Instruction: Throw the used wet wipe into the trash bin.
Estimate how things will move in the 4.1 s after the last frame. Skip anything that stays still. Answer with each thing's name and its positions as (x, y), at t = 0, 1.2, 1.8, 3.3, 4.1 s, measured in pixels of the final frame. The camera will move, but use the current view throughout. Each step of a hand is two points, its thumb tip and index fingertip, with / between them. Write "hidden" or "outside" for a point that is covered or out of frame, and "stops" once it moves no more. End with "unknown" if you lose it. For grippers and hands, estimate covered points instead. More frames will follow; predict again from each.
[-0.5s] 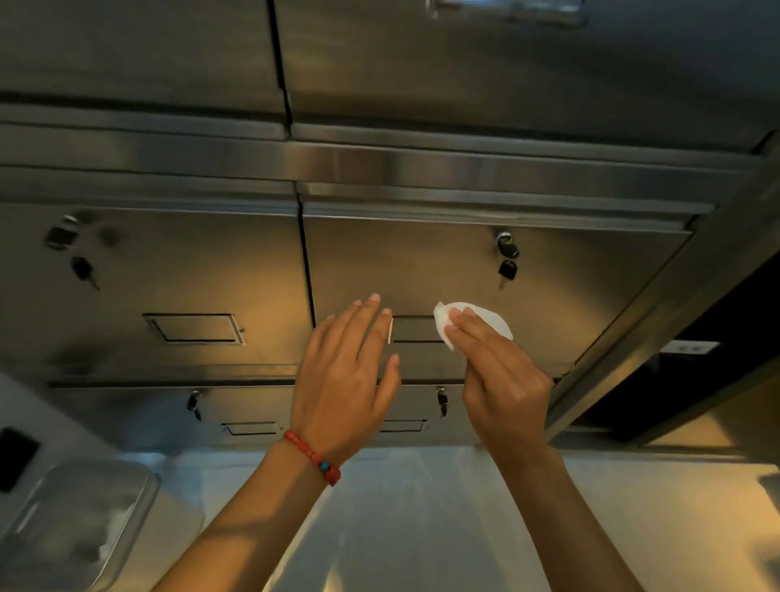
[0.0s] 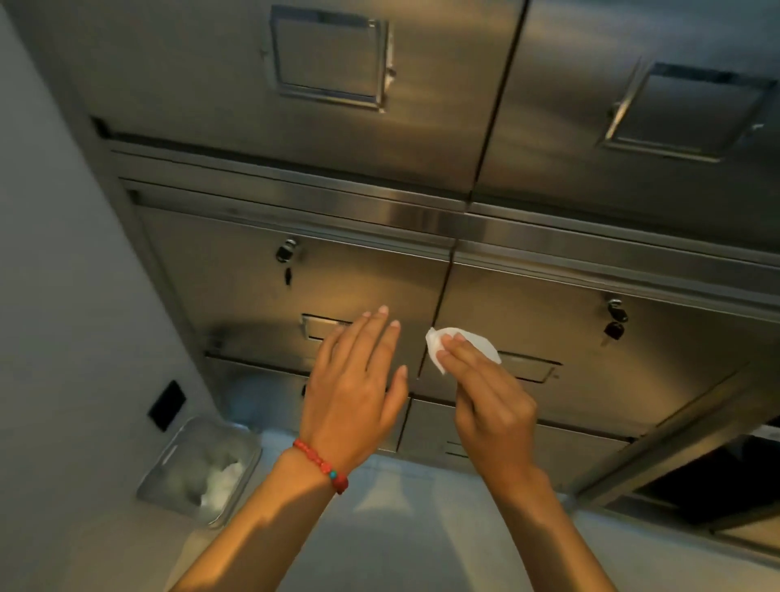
white wet wipe: (462, 347) (115, 317) (116, 364) (194, 405) hidden
left hand: (400, 361)/(389, 325) (63, 359)/(48, 344) (114, 436)/(67, 415) (197, 424)/(171, 423) (202, 444)/(173, 439)
right hand: (468, 368)/(449, 342) (111, 365)/(88, 333) (112, 395)/(95, 386) (206, 438)/(186, 422) (212, 446)/(183, 429)

